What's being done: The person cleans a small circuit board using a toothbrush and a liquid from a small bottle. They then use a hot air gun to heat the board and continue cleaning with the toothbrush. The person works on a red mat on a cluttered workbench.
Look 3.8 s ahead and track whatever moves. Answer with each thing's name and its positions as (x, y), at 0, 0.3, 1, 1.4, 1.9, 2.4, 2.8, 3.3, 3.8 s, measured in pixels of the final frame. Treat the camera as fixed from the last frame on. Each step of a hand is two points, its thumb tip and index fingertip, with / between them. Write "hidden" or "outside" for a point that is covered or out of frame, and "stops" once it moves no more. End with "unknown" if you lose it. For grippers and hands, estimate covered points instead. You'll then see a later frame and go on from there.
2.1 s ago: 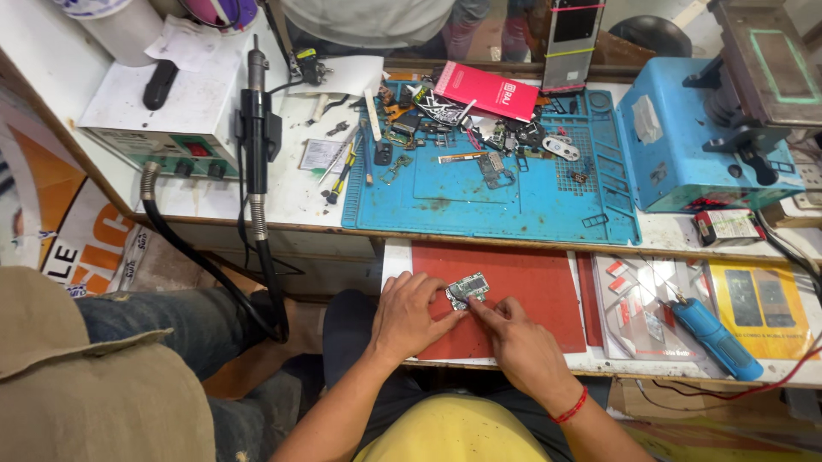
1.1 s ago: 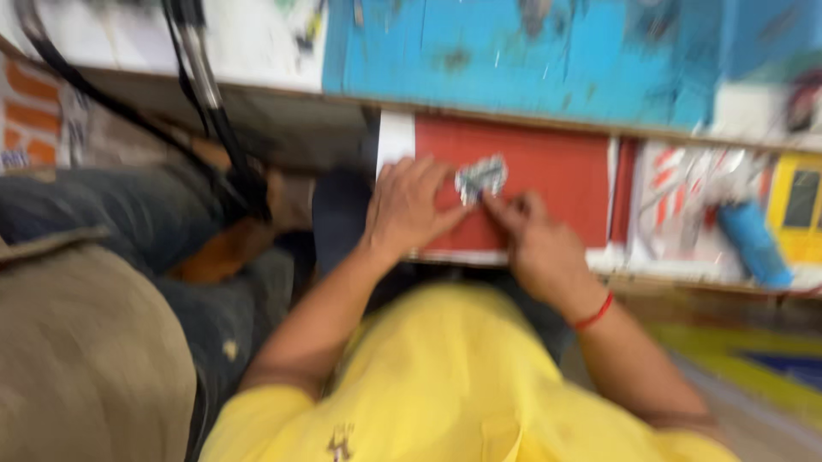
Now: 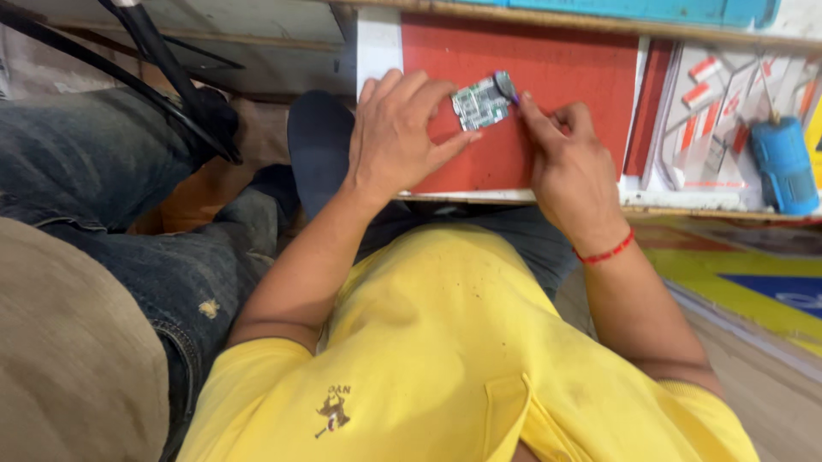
purple and teal toothbrush: (519, 101) (494, 113) (483, 123) (509, 92) (490, 143) (479, 133) (503, 99) (484, 129) (487, 121)
left hand: (471, 143)/(448, 98) (466, 142)/(447, 99) (470, 140)/(452, 98) (471, 143)/(451, 100) (466, 140)/(445, 77) (472, 135)/(453, 93) (472, 143)/(452, 102) stops
right hand: (545, 139)/(523, 94) (528, 154)/(497, 113) (520, 164)/(488, 128) (536, 132)/(512, 88) (526, 178)/(492, 133) (530, 172)/(489, 134) (537, 140)/(510, 100) (528, 166)/(490, 128) (527, 166)/(495, 124)

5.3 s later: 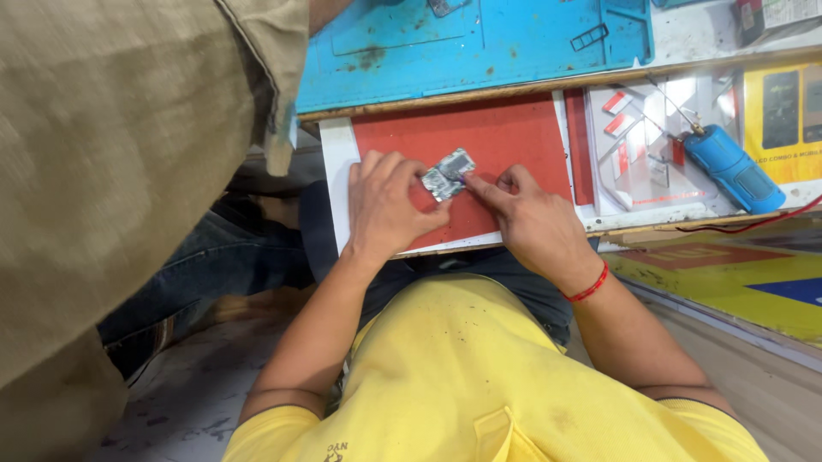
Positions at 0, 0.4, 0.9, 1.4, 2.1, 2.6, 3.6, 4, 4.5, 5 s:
small green circuit board: (448, 175) (477, 172) (481, 174) (479, 177) (465, 180) stops
purple and teal toothbrush: (462, 180) (477, 187) (488, 175) (492, 167) (477, 189) (456, 199) (465, 191) (480, 184) (476, 182) (483, 172)
left hand: (443, 203)/(425, 175) (468, 199)/(450, 174) (467, 201)/(447, 173) (472, 203)/(450, 170) (457, 207)/(429, 180) (455, 208)/(428, 176) (461, 203)/(439, 172) (465, 203)/(441, 175) (463, 206)/(437, 182) (466, 206)/(439, 183)
right hand: (496, 209)/(468, 177) (517, 223)/(484, 188) (527, 211)/(496, 173) (527, 201)/(500, 169) (516, 217)/(483, 188) (507, 219)/(466, 197) (510, 217)/(473, 191) (523, 222)/(487, 187) (515, 218)/(484, 183) (521, 208)/(492, 175)

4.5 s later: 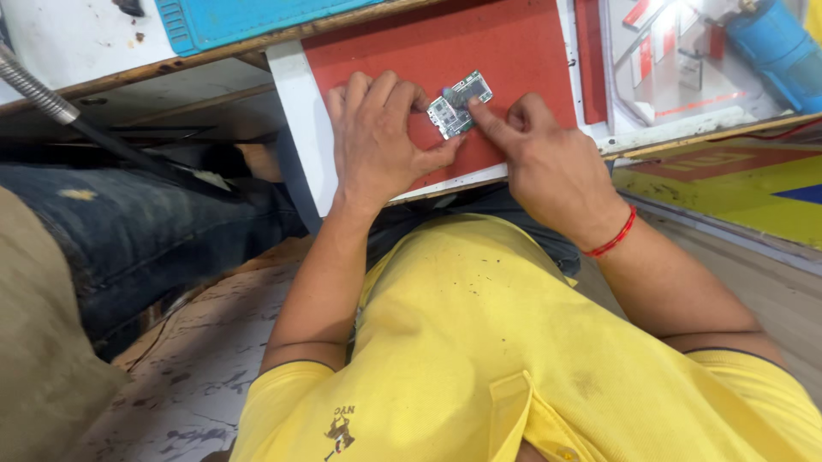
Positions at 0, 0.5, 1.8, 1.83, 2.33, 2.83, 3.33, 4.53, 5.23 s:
small green circuit board: (459, 104) (460, 100) (453, 110) (452, 110) (443, 102) (400, 83) (403, 84) (400, 81) (420, 74)
purple and teal toothbrush: (466, 105) (474, 91) (492, 88) (488, 89) hidden outside (424, 97) outside (439, 97)
left hand: (453, 138)/(418, 112) (457, 137)/(420, 112) (449, 150)/(420, 109) (449, 153)/(422, 111) (447, 140)/(415, 102) (426, 117)/(385, 87) (411, 124)/(378, 92) (406, 119)/(365, 76) (428, 116)/(393, 80)
right hand: (517, 146)/(477, 106) (524, 134)/(486, 94) (524, 127)/(496, 82) (526, 134)/(498, 88) unknown

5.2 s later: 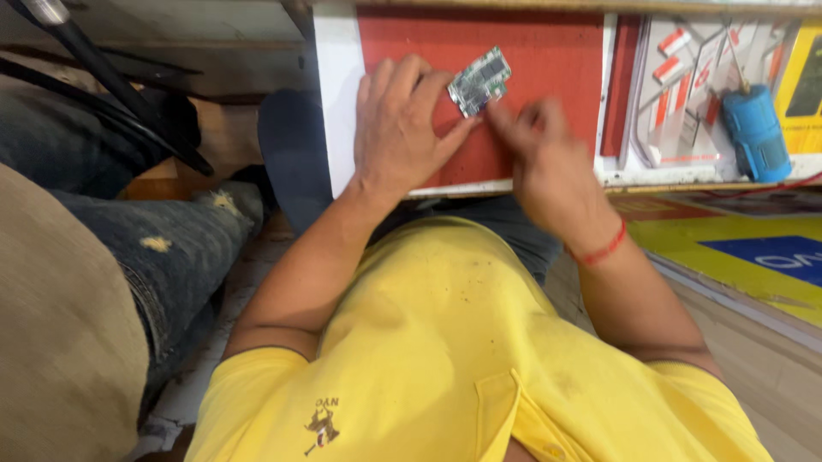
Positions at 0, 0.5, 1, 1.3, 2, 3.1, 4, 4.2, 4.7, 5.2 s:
purple and teal toothbrush: (488, 108) (507, 102) (484, 93) (484, 88) (468, 99) (497, 86) (485, 96) (506, 75) (510, 71) (503, 71)
left hand: (475, 123)/(452, 79) (473, 115)/(452, 72) (466, 112)/(444, 78) (467, 114)/(446, 73) (464, 117)/(445, 68) (472, 109)/(451, 69) (461, 115)/(448, 69) stops
right hand: (533, 145)/(499, 93) (544, 148)/(512, 96) (532, 129)/(503, 77) (524, 128)/(495, 81) (516, 142)/(482, 98) (542, 125)/(513, 74) (533, 130)/(503, 84) (530, 124)/(512, 78) (535, 130)/(508, 79) (529, 125)/(503, 81)

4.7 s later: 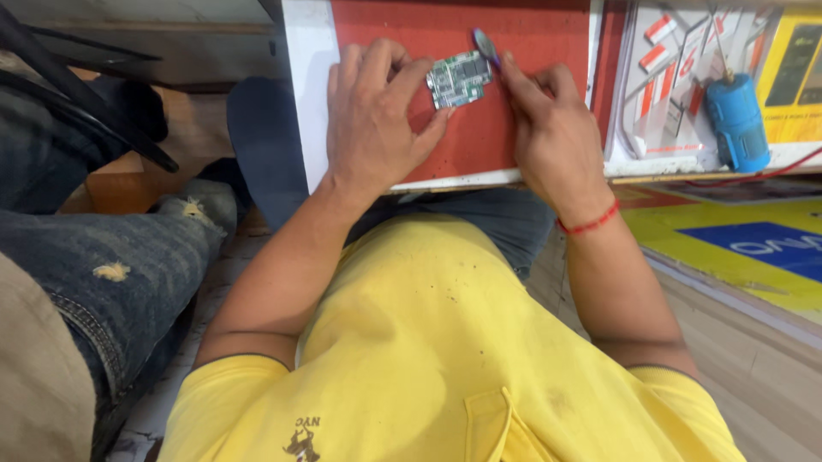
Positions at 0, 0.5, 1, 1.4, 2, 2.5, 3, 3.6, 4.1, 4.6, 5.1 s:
purple and teal toothbrush: (497, 64) (492, 64) (496, 53) (469, 100) (509, 61) (488, 66) (473, 77) (474, 81) (507, 58) (501, 65) (510, 69)
left hand: (445, 114)/(428, 64) (445, 113)/(430, 64) (447, 113)/(432, 66) (447, 114)/(432, 64) (448, 120)/(434, 73) (449, 120)/(433, 69) (449, 118)/(431, 64) (450, 118)/(436, 61) (451, 125)/(432, 74) (452, 130)/(431, 92) (454, 126)/(432, 87)
right hand: (526, 124)/(495, 72) (520, 119)/(490, 76) (517, 114)/(489, 67) (509, 136)/(475, 91) (523, 117)/(497, 72) (515, 108)/(487, 68) (503, 113)/(481, 70) (504, 130)/(473, 89) (521, 122)/(495, 70) (521, 124)/(497, 73) (536, 119)/(516, 69)

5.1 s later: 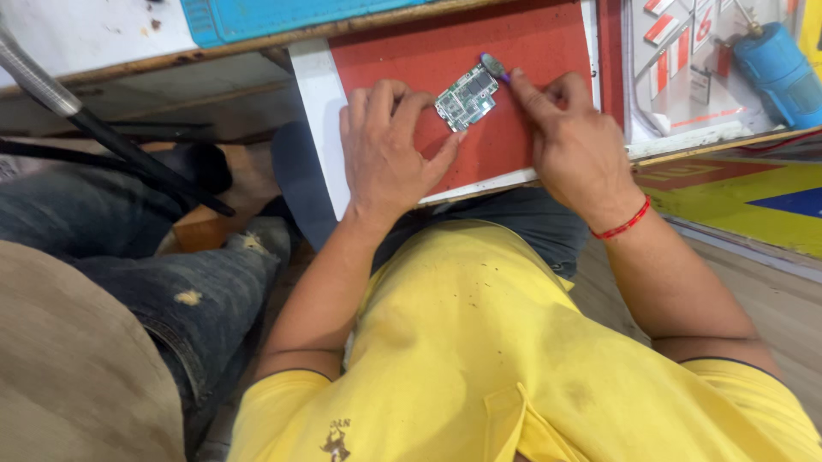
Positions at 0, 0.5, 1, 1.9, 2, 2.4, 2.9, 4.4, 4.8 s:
small green circuit board: (466, 99) (460, 95) (465, 94) (488, 98) (488, 98) (488, 98) (488, 98) (478, 95) (475, 97)
purple and teal toothbrush: (506, 77) (489, 69) (442, 103) outside outside (664, 20) (714, 32) stops
black hot air gun with hose: (21, 69) (21, 69) (21, 69) (31, 30) (32, 24) (38, 1) (480, 124) (375, 140) (378, 134)
left hand: (461, 138)/(434, 105) (448, 135)/(430, 92) (448, 138)/(423, 86) (103, 31)/outside (25, 9)/outside outside (452, 203)/(402, 182) (408, 111)/(409, 88) (414, 116)/(414, 91)
right hand: (543, 119)/(516, 75) (538, 102)/(499, 63) (491, 137)/(451, 99) (656, 75)/(669, 25) (633, 79)/(641, 46) (617, 94)/(644, 58) (485, 140)/(517, 91) (510, 101)/(504, 68) (508, 104)/(508, 67)

